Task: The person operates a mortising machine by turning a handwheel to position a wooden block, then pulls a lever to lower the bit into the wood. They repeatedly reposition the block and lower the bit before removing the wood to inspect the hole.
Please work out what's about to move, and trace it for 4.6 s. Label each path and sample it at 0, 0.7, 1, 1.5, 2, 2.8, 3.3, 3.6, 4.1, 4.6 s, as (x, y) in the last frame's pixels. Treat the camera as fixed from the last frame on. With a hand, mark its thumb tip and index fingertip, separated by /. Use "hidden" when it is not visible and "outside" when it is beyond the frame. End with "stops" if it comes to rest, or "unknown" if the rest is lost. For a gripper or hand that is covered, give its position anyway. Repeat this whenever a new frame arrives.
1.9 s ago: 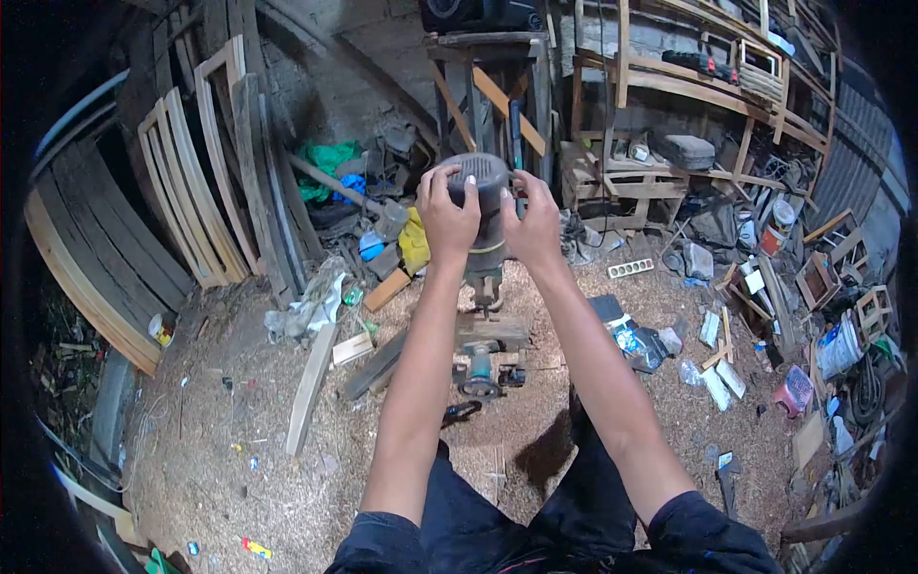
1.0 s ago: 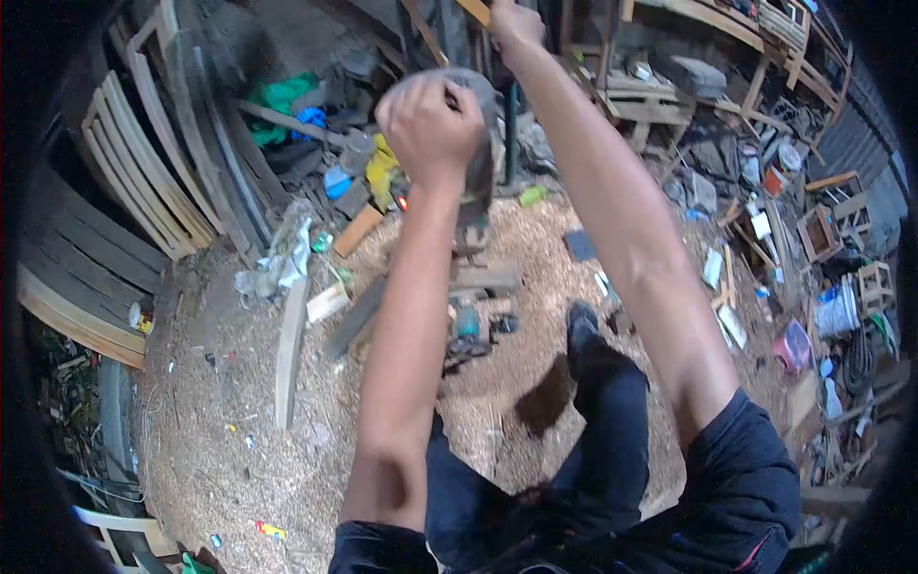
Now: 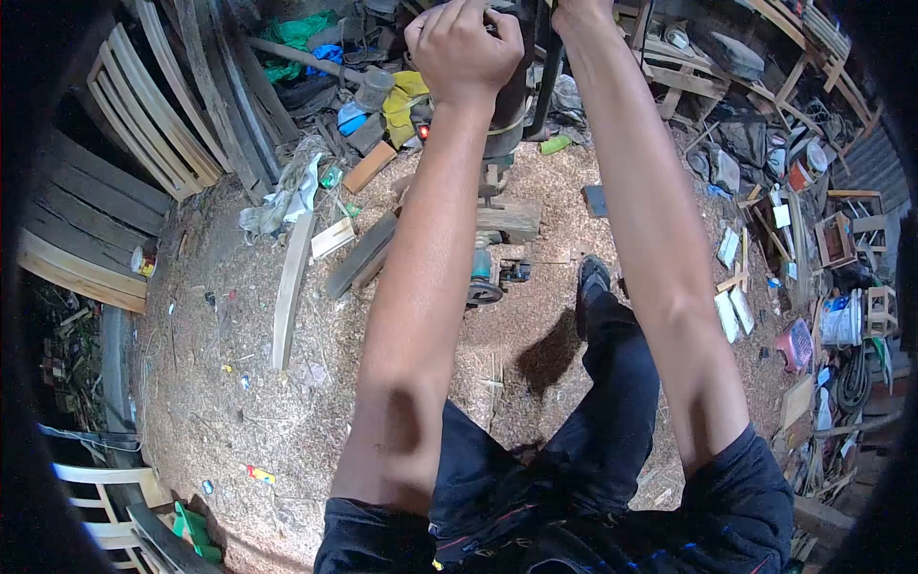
green machine lever with black grip: (551, 65) (557, 59) (563, 74) (573, 124) (570, 158) (548, 178) (533, 154) (547, 112) (542, 58) (544, 28)
left hand: (496, 11)/outside (494, 17)/(484, 24) (496, 22)/(487, 32) (495, 33)/(489, 37) (499, 35)/(489, 31) (465, 293)/(456, 280) (479, 287)/(470, 280) (453, 235)/(452, 233) (455, 223)/(455, 222) (461, 222)/(462, 220)
right hand: outside outside (581, 9)/(567, 42) (581, 107)/(574, 137) (577, 141)/(574, 171) (560, 167)/(566, 191) (522, 46)/(543, 121) (589, 39)/(565, 88) outside outside

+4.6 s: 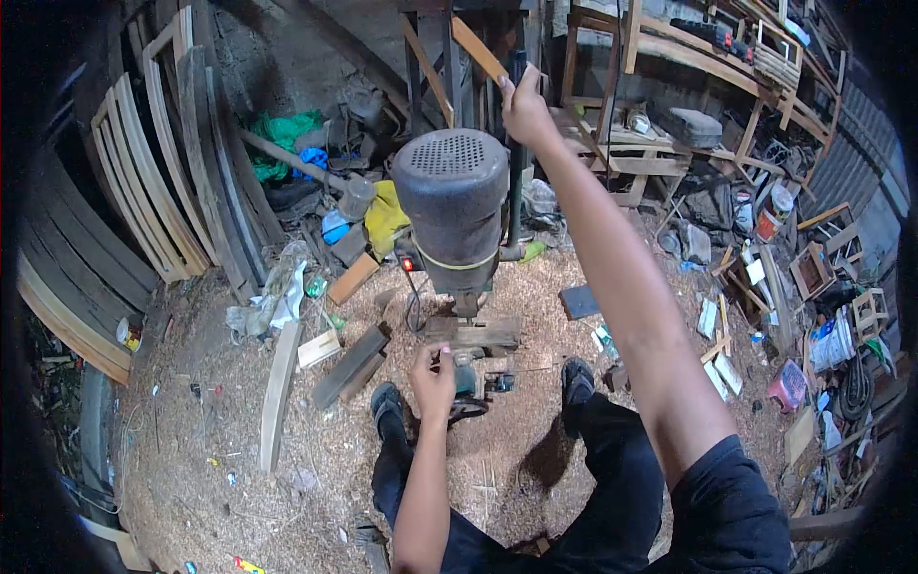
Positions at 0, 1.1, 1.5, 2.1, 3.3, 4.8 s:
left hand: (446, 349)/(446, 347) (433, 278)/(421, 258) (417, 333)/(412, 321) (451, 382)/(452, 392) (429, 386)/(440, 397) (439, 392)/(445, 401)
right hand: (501, 78)/(524, 63) (509, 155)/(515, 150) (532, 230)/(542, 219) (474, 389)/(474, 393) (463, 384)/(472, 403) (465, 384)/(472, 404)

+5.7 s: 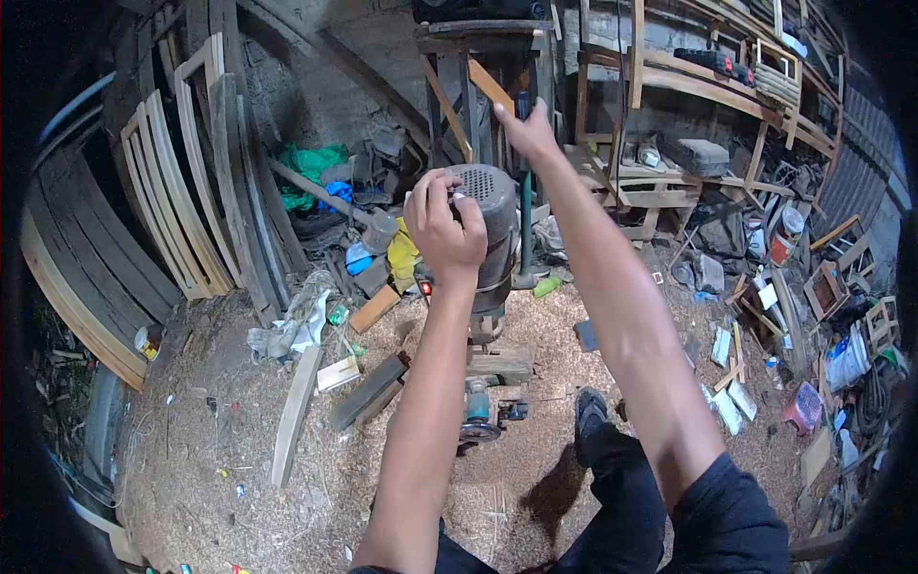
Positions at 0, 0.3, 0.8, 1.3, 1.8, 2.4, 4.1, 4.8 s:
green machine lever with black grip: (526, 179) (531, 193) (549, 299) (550, 324) (549, 330) (557, 336) (530, 204) (526, 193)
left hand: (464, 195)/(457, 184) (462, 200)/(462, 196) (464, 221)/(466, 217) (460, 225)/(468, 220) (468, 228)/(464, 219) (472, 264)/(456, 218) (469, 236)/(431, 187) (441, 349)/(430, 334)
right hand: (494, 103)/(531, 98) (532, 79)/(518, 128) (556, 306)/(542, 326) (552, 347)/(548, 363) (507, 330)/(525, 341) (538, 370)/(538, 373) (512, 126)/(530, 133) (545, 303)/(549, 301)

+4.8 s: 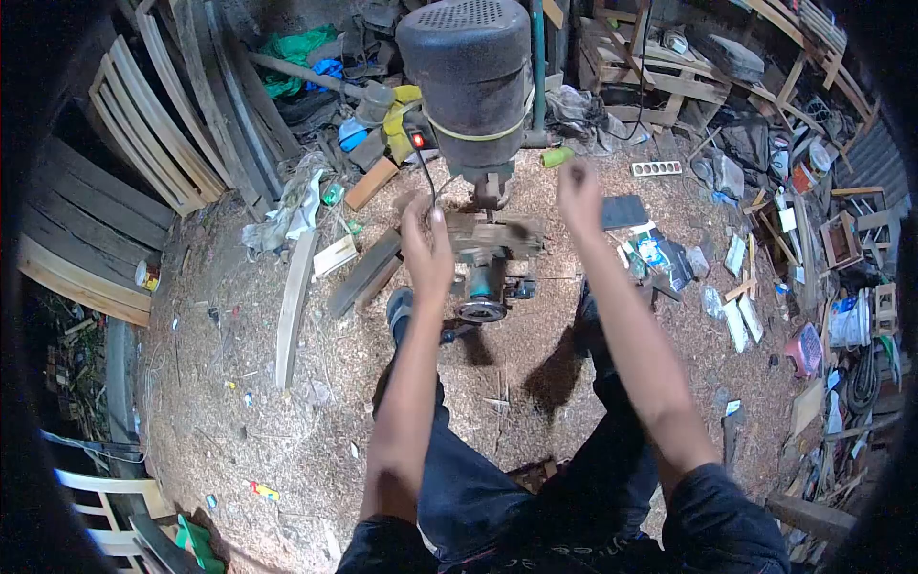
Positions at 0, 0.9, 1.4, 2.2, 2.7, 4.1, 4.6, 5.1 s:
green machine lever with black grip: (539, 50) (539, 50) (539, 50) (539, 50) (550, 67) (562, 92) (578, 124) (584, 162)
left hand: (438, 213)/(425, 197) (474, 334)/(462, 330) (475, 305)/(466, 302) (472, 14)/(460, 14) (479, 34)/(463, 32) (479, 45)/(466, 40) (483, 52)/(471, 49) (483, 57)/(471, 49)
right hand: (562, 165)/(565, 165) (505, 319)/(506, 307) (514, 289)/(513, 277) outside outside (587, 8)/(565, 34) (595, 74)/(571, 109) (603, 137)/(577, 168)

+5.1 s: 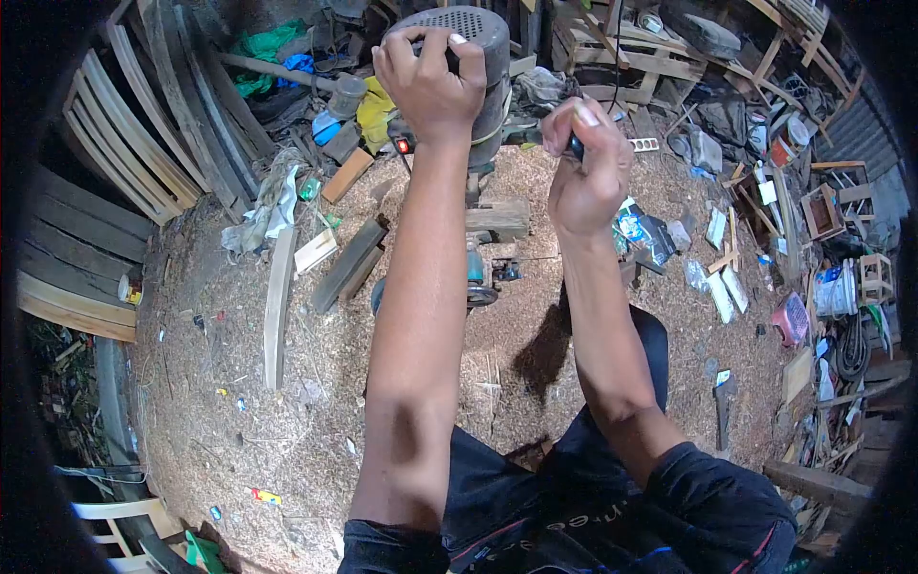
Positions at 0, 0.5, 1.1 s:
green machine lever with black grip: (562, 141) (555, 156) (518, 50)
left hand: (461, 40)/(448, 32) (457, 37)/(445, 32) (457, 9)/(438, 5)
right hand: (586, 113)/(561, 144) (579, 139)/(553, 168) outside

